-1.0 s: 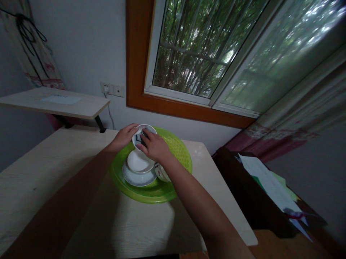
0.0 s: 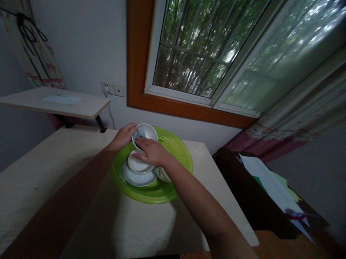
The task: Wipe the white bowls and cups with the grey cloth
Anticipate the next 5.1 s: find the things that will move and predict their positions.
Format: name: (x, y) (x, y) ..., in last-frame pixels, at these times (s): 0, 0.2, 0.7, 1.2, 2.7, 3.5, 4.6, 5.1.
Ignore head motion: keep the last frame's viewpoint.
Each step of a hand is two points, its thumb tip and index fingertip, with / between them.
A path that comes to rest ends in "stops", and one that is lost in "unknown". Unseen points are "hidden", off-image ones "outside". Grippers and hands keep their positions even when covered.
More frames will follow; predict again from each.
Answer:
grey cloth: (138, 137) (141, 135) (140, 140) (138, 135) (137, 135) (142, 133) (147, 131) (140, 137)
right hand: (133, 156)/(134, 141) (132, 154)/(139, 138) (133, 150)/(145, 148) (131, 153)/(134, 141) (133, 153)/(132, 137) (137, 143)/(147, 139) (141, 139)/(146, 140) (136, 148)/(137, 147)

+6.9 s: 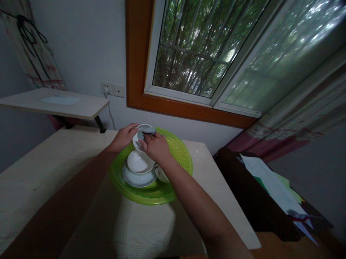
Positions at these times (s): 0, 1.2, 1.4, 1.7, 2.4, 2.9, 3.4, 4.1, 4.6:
grey cloth: (145, 133) (142, 141) (140, 142) (141, 137) (140, 139) (140, 135) (143, 138) (167, 131) (158, 135)
right hand: (140, 141)/(145, 137) (142, 139)/(149, 143) (139, 145)/(142, 149) (136, 146)/(137, 139) (136, 149)/(140, 149) (134, 152)/(134, 138) (136, 155)/(141, 142) (171, 125)/(171, 127) (158, 129)/(155, 132)

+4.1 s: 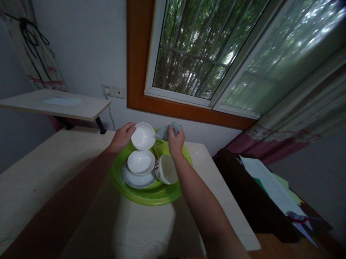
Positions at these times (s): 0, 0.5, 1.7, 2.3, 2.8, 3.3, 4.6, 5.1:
grey cloth: (168, 132) (158, 136) (158, 128) (157, 127) (156, 127) hidden hidden (159, 129)
left hand: (135, 127)/(138, 125) (138, 130)/(142, 128) (137, 138)/(142, 126) (141, 136)/(141, 128) (136, 138)/(144, 129) (139, 136)/(141, 127) (136, 136)/(142, 126) (137, 137)/(143, 124)
right hand: (171, 126)/(171, 128) (158, 130)/(155, 133) (156, 138)/(153, 130) (157, 135)/(155, 133) (155, 138)/(153, 129) (156, 136)/(154, 134) stops

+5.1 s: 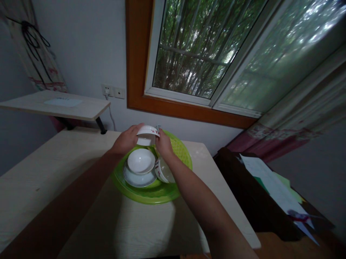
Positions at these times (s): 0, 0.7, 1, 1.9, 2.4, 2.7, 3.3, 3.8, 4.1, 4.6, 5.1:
left hand: (137, 137)/(143, 124) (134, 139)/(141, 132) (138, 136)/(140, 128) (137, 137)/(141, 129) (137, 138)/(142, 133) (136, 138)/(141, 131) (136, 136)/(140, 127) (135, 138)/(139, 133) stops

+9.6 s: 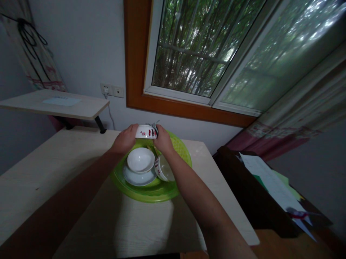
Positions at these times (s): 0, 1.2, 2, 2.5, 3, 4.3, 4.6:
grey cloth: (156, 127) (145, 128) hidden hidden hidden hidden hidden
left hand: (133, 136)/(138, 127) (133, 135)/(138, 128) (135, 136)/(139, 123) (135, 138)/(140, 133) (141, 135)/(139, 130) (134, 137)/(140, 132) (139, 134)/(138, 132)
right hand: (156, 137)/(154, 127) (150, 140)/(146, 126) (154, 138)/(151, 132) stops

